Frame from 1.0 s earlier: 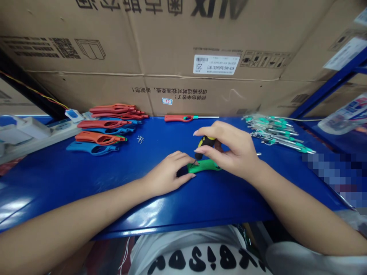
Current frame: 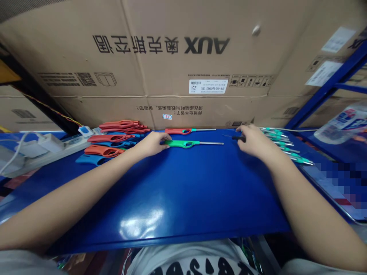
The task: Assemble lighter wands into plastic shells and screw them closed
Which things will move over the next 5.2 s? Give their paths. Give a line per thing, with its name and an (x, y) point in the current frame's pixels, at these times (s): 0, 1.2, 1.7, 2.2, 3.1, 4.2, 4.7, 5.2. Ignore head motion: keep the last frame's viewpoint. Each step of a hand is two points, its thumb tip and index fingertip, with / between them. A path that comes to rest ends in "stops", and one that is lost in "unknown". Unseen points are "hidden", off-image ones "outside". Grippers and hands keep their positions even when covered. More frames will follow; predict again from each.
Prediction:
black and yellow screwdriver: (237, 137) (238, 139) hidden hidden (240, 147) stops
green lighter: (187, 144) (182, 135) stops
red shell half: hidden hidden hidden (155, 124) (191, 163) (191, 163) (184, 158) (184, 158)
red shell half: hidden hidden hidden (155, 126) (191, 167) (198, 182) (196, 179) (196, 176)
left hand: (169, 146)/(172, 142) (162, 133)/(165, 129) (129, 129)/(124, 128) (152, 131)/(152, 131) (184, 172)/(184, 158) (185, 169)/(186, 163) (191, 191)/(189, 174) (187, 183)/(185, 177)
right hand: (239, 139)/(235, 131) (235, 144)/(236, 139) (225, 147)/(221, 142) (215, 143)/(213, 141) (212, 166)/(209, 166) (210, 172)/(217, 174) (228, 148)/(227, 150) (280, 147)/(276, 145)

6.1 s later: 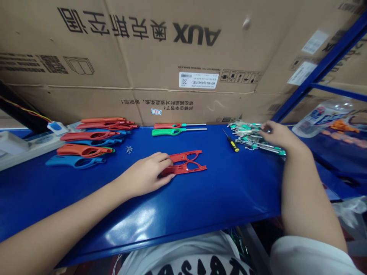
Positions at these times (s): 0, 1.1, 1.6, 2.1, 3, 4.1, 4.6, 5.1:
red shell half: (183, 169) (178, 171) (178, 171) (178, 169) (179, 167) (178, 170) (178, 171) (175, 172)
metal lighter wand with wires: hidden (187, 165) (186, 165) (184, 169) (182, 175) (191, 164) (193, 167) (192, 164)
left hand: (172, 174)/(172, 170) (180, 170)/(182, 173) (178, 168)/(180, 167) (177, 174)/(183, 170) (180, 179)/(182, 179) (174, 171)/(181, 161) (173, 170)/(178, 169) (170, 170)/(175, 170)

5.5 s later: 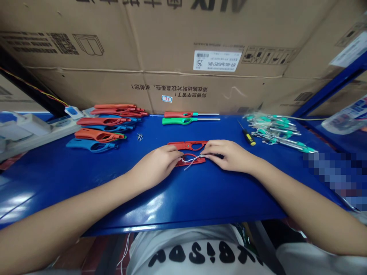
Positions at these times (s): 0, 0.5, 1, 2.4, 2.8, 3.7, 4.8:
metal lighter wand with wires: (204, 156) (204, 159) (204, 164) (206, 163) (203, 164) (215, 159) (216, 159)
left hand: (180, 159)/(186, 158) (180, 159)/(185, 158) (180, 160)/(183, 164) (180, 162)/(178, 167) (182, 167)/(187, 161) (187, 168)/(193, 160) (188, 169)/(199, 166)
right hand: (206, 157)/(200, 157) (208, 160)/(201, 162) (208, 165)/(201, 168) (208, 167)/(197, 163) (203, 166)/(202, 166) (202, 159)/(198, 161) (210, 165)/(203, 167)

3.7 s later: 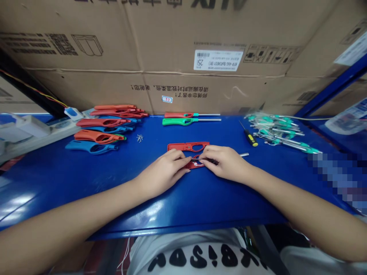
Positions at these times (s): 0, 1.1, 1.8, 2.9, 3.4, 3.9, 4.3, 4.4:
metal lighter wand with wires: (217, 160) (217, 161) (217, 159) (225, 159) stops
left hand: (188, 170)/(194, 162) (189, 171)/(200, 168) (188, 171)/(199, 165) (186, 167)/(193, 163) stops
right hand: (203, 161)/(199, 162) (211, 167)/(205, 169) (205, 162)/(203, 163) (267, 133)/(266, 133) (265, 130)/(265, 133) (262, 133)/(265, 132) (261, 131)/(265, 126) (262, 129)/(264, 127)

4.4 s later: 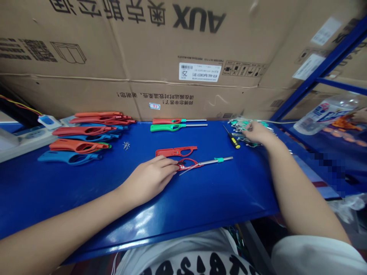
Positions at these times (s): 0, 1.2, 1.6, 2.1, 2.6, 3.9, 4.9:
small green trigger piece: hidden hidden hidden hidden (252, 123) (188, 164) (185, 167)
right hand: (243, 133)/(245, 131) (249, 135)/(248, 135) (247, 134)/(249, 136) (248, 134)/(249, 135) (250, 126)/(252, 130) (195, 165)/(195, 166) (193, 168)/(195, 170)

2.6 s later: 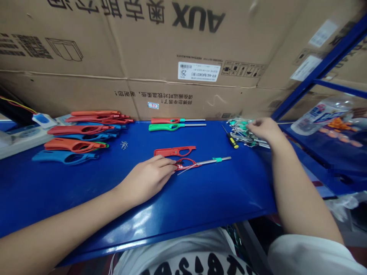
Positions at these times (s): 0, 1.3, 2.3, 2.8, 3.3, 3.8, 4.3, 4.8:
small green trigger piece: (250, 123) (186, 164) stops
clear lighter fuel tank: hidden hidden hidden hidden hidden hidden (237, 128) (184, 166)
left hand: (173, 172)/(178, 170) (176, 173)/(182, 165) (177, 173)/(182, 166) (177, 174)/(182, 167) (178, 176)/(188, 169) (176, 176)/(187, 170) (176, 174)/(186, 164) (181, 174)/(185, 160)
right hand: (248, 127)/(250, 130) (194, 165)/(194, 166) (192, 168)/(193, 170) (193, 171)/(193, 173) (197, 157)/(193, 158) (236, 134)/(236, 131) (234, 132)/(235, 130) (187, 167)/(183, 165)

